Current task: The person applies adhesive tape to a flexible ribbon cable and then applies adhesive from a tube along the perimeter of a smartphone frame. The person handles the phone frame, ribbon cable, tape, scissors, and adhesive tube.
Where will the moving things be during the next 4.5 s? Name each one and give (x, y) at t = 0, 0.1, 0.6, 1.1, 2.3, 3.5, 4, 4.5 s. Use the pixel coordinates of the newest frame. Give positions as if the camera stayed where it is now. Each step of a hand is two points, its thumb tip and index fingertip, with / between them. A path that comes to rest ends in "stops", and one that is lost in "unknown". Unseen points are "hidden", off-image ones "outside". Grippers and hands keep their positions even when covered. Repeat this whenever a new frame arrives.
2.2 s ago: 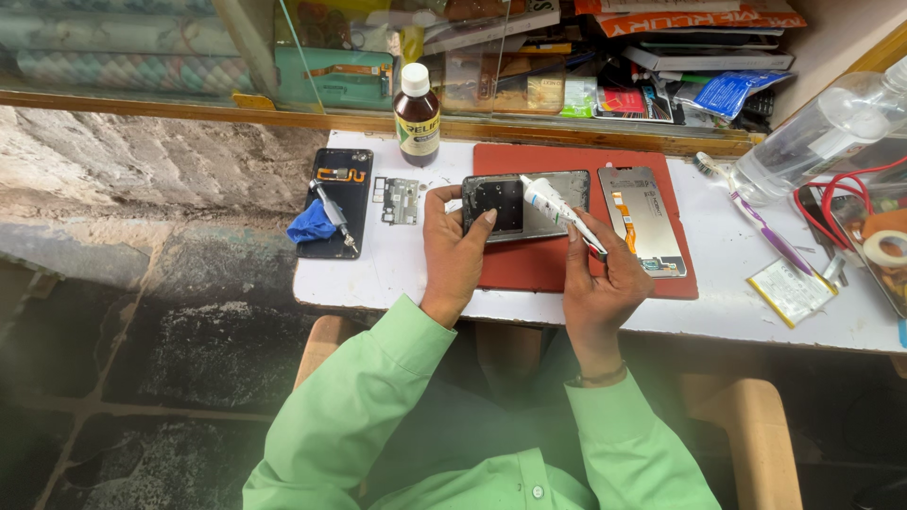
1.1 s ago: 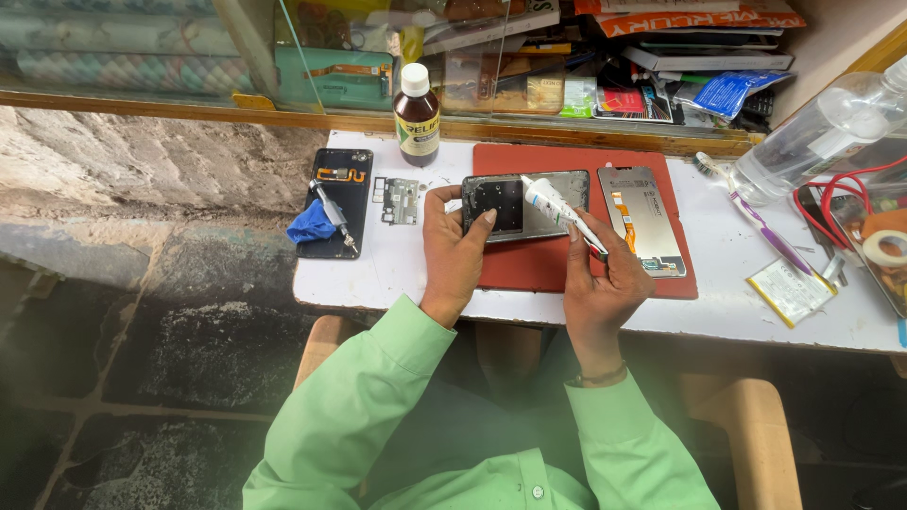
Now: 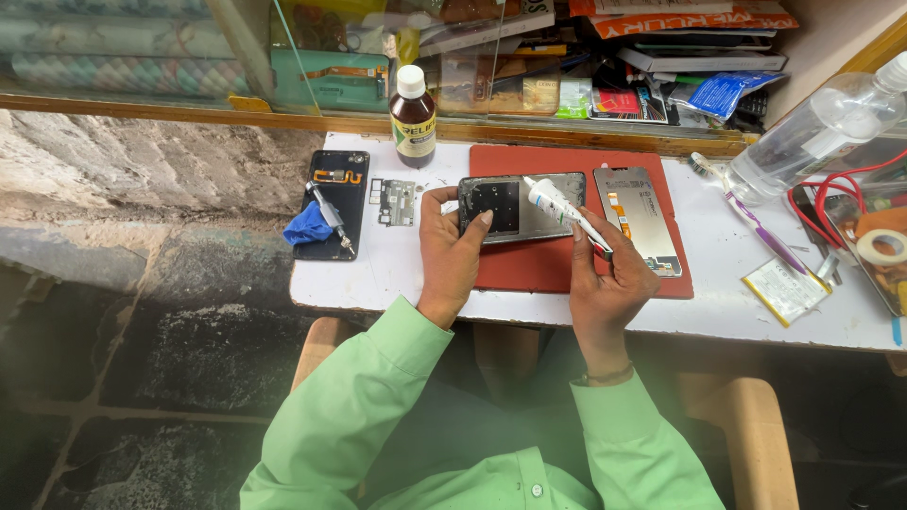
white adhesive tube: (565, 214) (567, 214) (569, 214) (571, 213) (577, 215) (599, 213) (588, 214) (598, 214)
right hand: (576, 229)/(586, 210) (577, 229)/(587, 210) (578, 228)/(590, 210) (581, 229)/(593, 212) (587, 229)/(599, 212) (608, 227)/(623, 212) (599, 227)/(610, 210) (607, 227)/(620, 211)

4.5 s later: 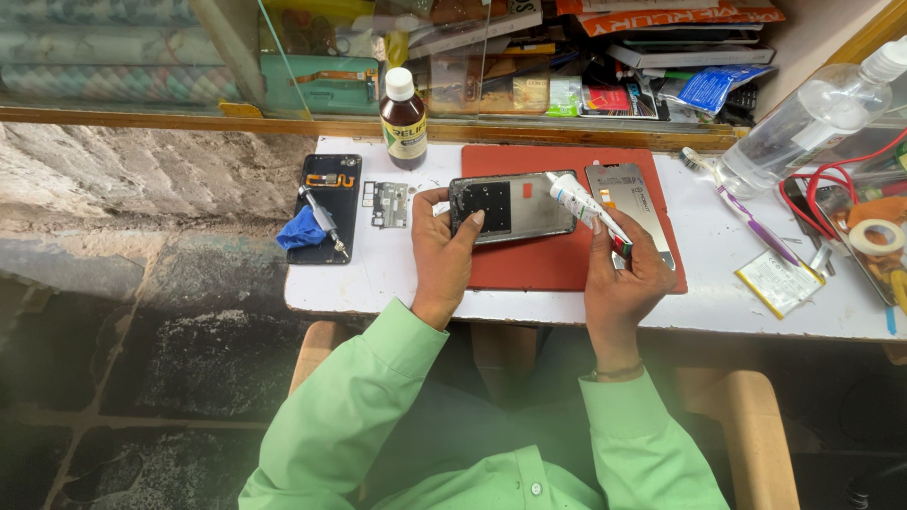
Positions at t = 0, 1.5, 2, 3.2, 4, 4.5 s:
white adhesive tube: (588, 211) (597, 211) (594, 212) (605, 212) stops

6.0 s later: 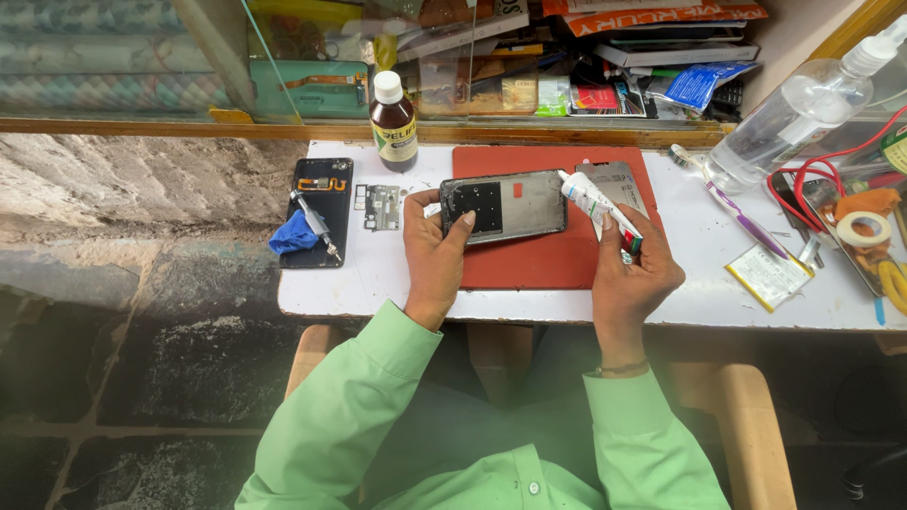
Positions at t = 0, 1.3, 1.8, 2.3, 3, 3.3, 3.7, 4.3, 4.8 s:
gray smartphone frame: (503, 207) (504, 207) (504, 207) (501, 183) (539, 195) (532, 197) (526, 187) stops
white adhesive tube: (601, 211) (608, 213) (608, 216) (604, 212) (570, 172) (565, 178) (588, 155) (546, 156) (544, 156)
left hand: (469, 213)/(447, 196) (469, 214)/(447, 197) (468, 213)/(446, 196) (467, 211)/(430, 189) (503, 167)/(495, 125) (525, 169)/(525, 125) (523, 159)/(512, 120) stops
right hand: (608, 218)/(619, 206) (615, 220)/(628, 207) (617, 223)/(629, 210) (620, 230)/(621, 211) (596, 173)/(582, 162) (593, 174)/(581, 167) (597, 165)/(611, 151) (560, 170)/(570, 153) (553, 170)/(565, 154)

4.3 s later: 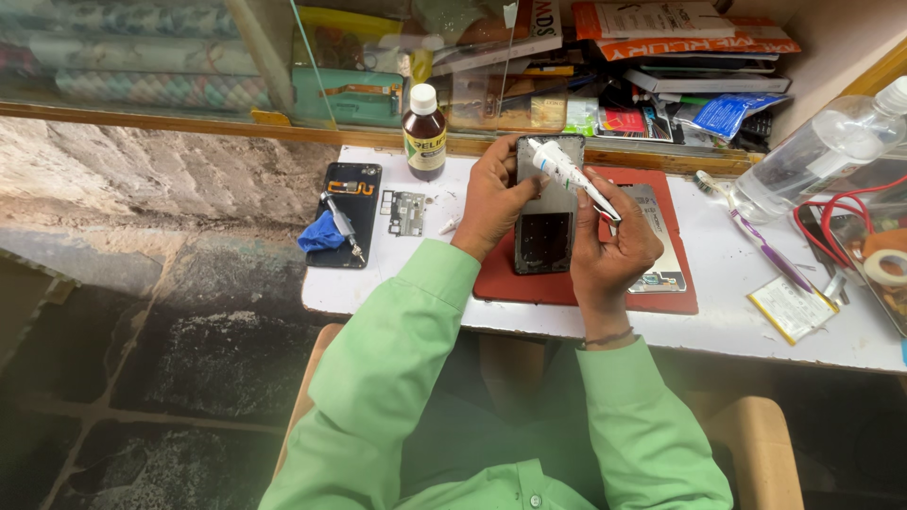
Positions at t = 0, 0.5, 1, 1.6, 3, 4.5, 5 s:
white adhesive tube: (572, 177) (570, 177) (574, 176) (578, 177) (584, 177) (597, 179) (602, 177)
right hand: (585, 191)/(596, 176) (578, 191)/(591, 176) (583, 191)/(597, 174) (588, 191)/(599, 175) (593, 191)/(604, 176) (607, 193)/(620, 178) (611, 192)/(624, 177)

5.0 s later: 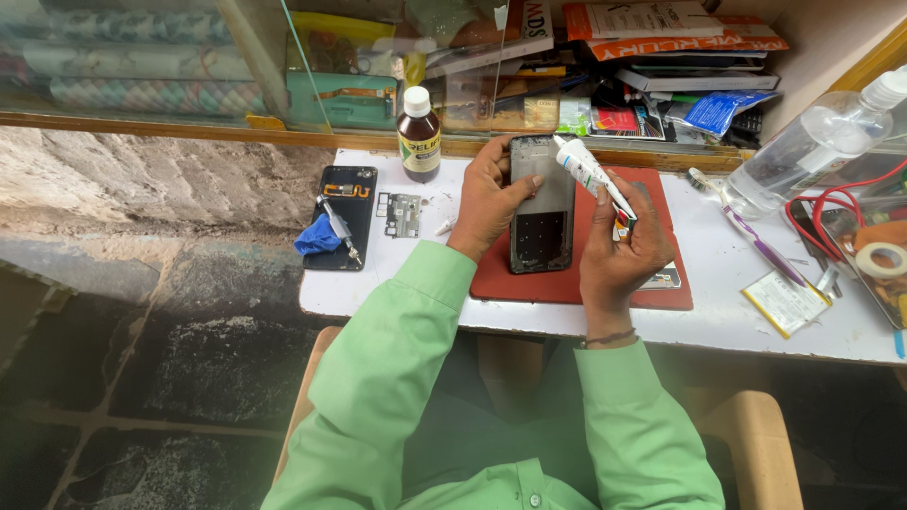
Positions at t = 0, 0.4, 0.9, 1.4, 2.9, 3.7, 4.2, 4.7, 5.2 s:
gray smartphone frame: (541, 204) (543, 204) (542, 204) (543, 204) (542, 204) (532, 206) (528, 229) stops
white adhesive tube: (594, 176) (607, 179) (595, 176) (591, 177) (605, 180) (666, 247) (540, 246) (519, 232) (514, 232)
left hand: (540, 179)/(529, 139) (540, 179)/(529, 139) (541, 179)/(528, 139) (541, 180)/(530, 140) (541, 180)/(531, 140) (499, 213)/(477, 184) (493, 236)/(478, 215) stops
right hand: (603, 190)/(616, 175) (613, 192)/(628, 179) (604, 191)/(616, 177) (602, 193)/(614, 179) (613, 192)/(627, 180) (686, 265)/(701, 254) (554, 263)/(563, 246) (531, 245)/(540, 230) (525, 247)/(533, 231)

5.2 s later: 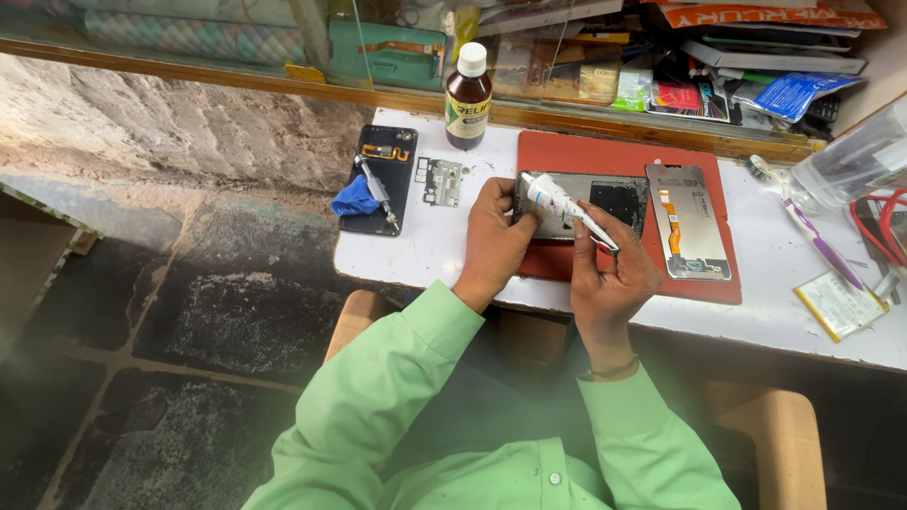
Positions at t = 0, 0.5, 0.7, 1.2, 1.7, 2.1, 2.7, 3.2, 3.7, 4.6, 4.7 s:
white adhesive tube: (567, 208) (574, 210) (571, 210) (575, 211) (578, 212) (581, 212) (579, 213) (581, 215) (583, 215) (593, 215) hidden
right hand: (577, 225)/(589, 209) (584, 225)/(596, 209) (581, 225)/(593, 210) (586, 226)/(599, 210) (587, 228)/(601, 213) (590, 228)/(603, 213) (589, 230)/(601, 215) (590, 231)/(604, 215) (593, 230)/(606, 215) (602, 228)/(614, 214) unknown

